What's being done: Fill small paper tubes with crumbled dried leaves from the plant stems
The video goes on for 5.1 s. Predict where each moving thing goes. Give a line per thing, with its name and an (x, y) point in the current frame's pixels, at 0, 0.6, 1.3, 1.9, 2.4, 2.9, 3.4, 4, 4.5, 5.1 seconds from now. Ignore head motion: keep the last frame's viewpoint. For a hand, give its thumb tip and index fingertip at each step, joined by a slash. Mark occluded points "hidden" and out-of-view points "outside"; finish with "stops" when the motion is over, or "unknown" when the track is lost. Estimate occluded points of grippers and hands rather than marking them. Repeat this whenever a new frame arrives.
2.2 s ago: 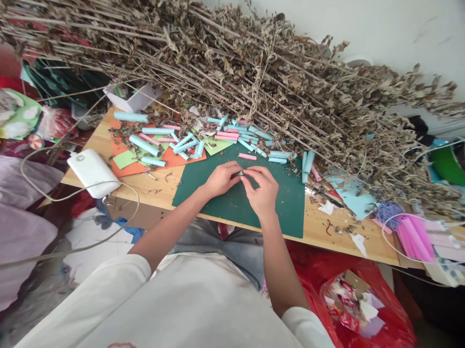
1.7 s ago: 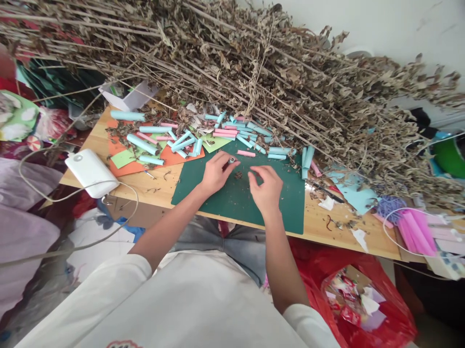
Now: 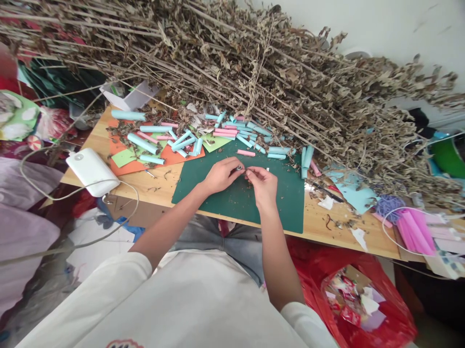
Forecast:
right hand: (247, 171)/(247, 168) (250, 168)/(247, 166) (246, 169)/(242, 165) (245, 170)/(238, 159) (243, 172)/(238, 171) (240, 168)/(238, 170) (244, 172)/(237, 164) (245, 169)/(240, 168) stops

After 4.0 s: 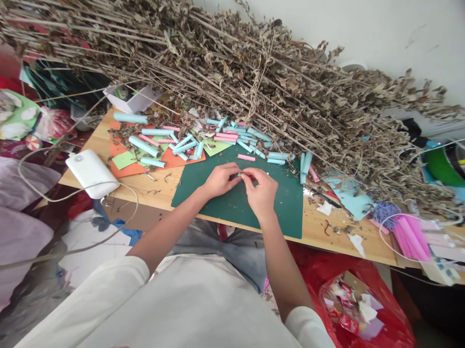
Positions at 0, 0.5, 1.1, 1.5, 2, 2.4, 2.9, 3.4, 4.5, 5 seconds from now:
white pen-like stick: (267, 174) (267, 174) (267, 174) (267, 174) (267, 174) (265, 186) (270, 171) (259, 174) (253, 166) (254, 166)
right hand: (245, 174)/(241, 173) (239, 176)/(239, 174) (243, 174)/(238, 175) (242, 177)/(238, 175) (243, 175)/(238, 175) (261, 181)/(265, 182) (268, 173)/(265, 172) (255, 175)/(253, 174) (250, 169)/(246, 170) (247, 167)/(244, 167)

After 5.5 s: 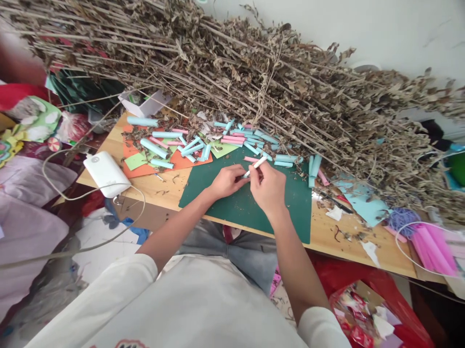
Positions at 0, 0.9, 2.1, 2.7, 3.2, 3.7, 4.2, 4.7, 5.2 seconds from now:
white pen-like stick: (256, 164) (260, 166) (260, 163) (256, 163) (279, 185) (276, 173) stops
left hand: (251, 179)/(246, 182) (250, 178)/(244, 182) (251, 178)/(244, 182) (251, 178)/(245, 181) (253, 182)/(250, 178) (249, 172)/(248, 173) (253, 181)/(250, 179) stops
right hand: (252, 167)/(251, 167) (255, 168)/(251, 169) (255, 165)/(251, 166) (253, 166)/(248, 168) (273, 181)/(277, 194) (254, 183)/(253, 175) (263, 175)/(258, 174) (254, 177)/(249, 177) (256, 177)/(251, 175)

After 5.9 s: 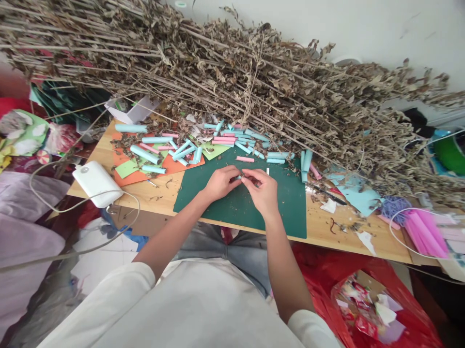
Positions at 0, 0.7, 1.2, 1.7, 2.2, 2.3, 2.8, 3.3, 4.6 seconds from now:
small light blue paper tube: (240, 178) (241, 179) (240, 178) (240, 177) (239, 176) (239, 177) (239, 177) (240, 177) (216, 156)
white pen-like stick: (267, 172) (267, 172) (267, 172) (268, 183) (262, 179) (264, 179) (264, 178) (252, 165) (266, 175)
left hand: (243, 180)/(240, 181) (242, 180)/(243, 179) (245, 180)/(239, 182) (246, 180)/(240, 181) (245, 179)/(239, 181) (245, 179)/(239, 181) (245, 180)/(240, 181) (244, 179)/(240, 182) (222, 156)/(217, 168)
right hand: (244, 178)/(241, 171) (244, 179)/(243, 174) (242, 174)/(242, 172) (266, 184)/(266, 190) (256, 176)/(255, 177) (258, 176)/(257, 176) (257, 174)/(256, 177) (244, 167)/(243, 167) (264, 178)/(260, 183)

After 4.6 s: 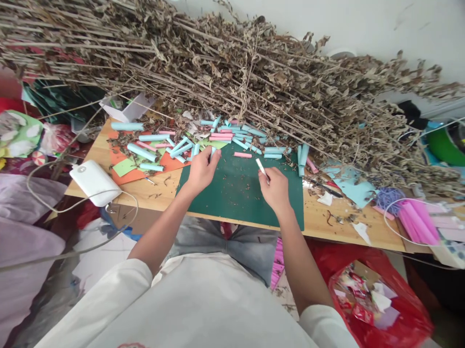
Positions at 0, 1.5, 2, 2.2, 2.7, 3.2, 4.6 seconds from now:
small light blue paper tube: (213, 152) (238, 161) (246, 170) stops
white pen-like stick: (262, 169) (278, 185) stops
left hand: (219, 151)/(214, 163) (240, 164)/(242, 160) (248, 173)/(250, 170) stops
right hand: (261, 173)/(258, 178) (246, 176)/(242, 178) (251, 167)/(247, 168) stops

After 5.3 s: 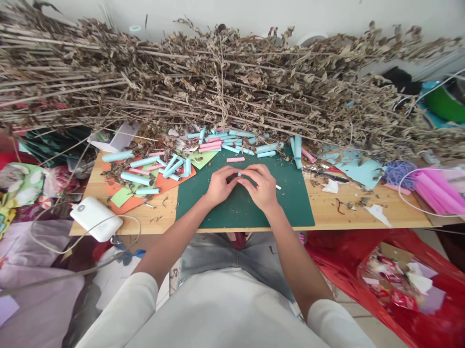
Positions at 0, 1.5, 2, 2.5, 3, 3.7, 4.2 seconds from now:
white pen-like stick: (278, 187) (255, 164) (250, 162) (251, 162) (249, 161) (244, 166) hidden
right hand: (241, 180)/(241, 174) (250, 167)/(247, 168) (247, 166)/(244, 167) (246, 165)/(243, 168) (244, 167)/(241, 168) (263, 132)/(253, 159) (244, 143)/(249, 167)

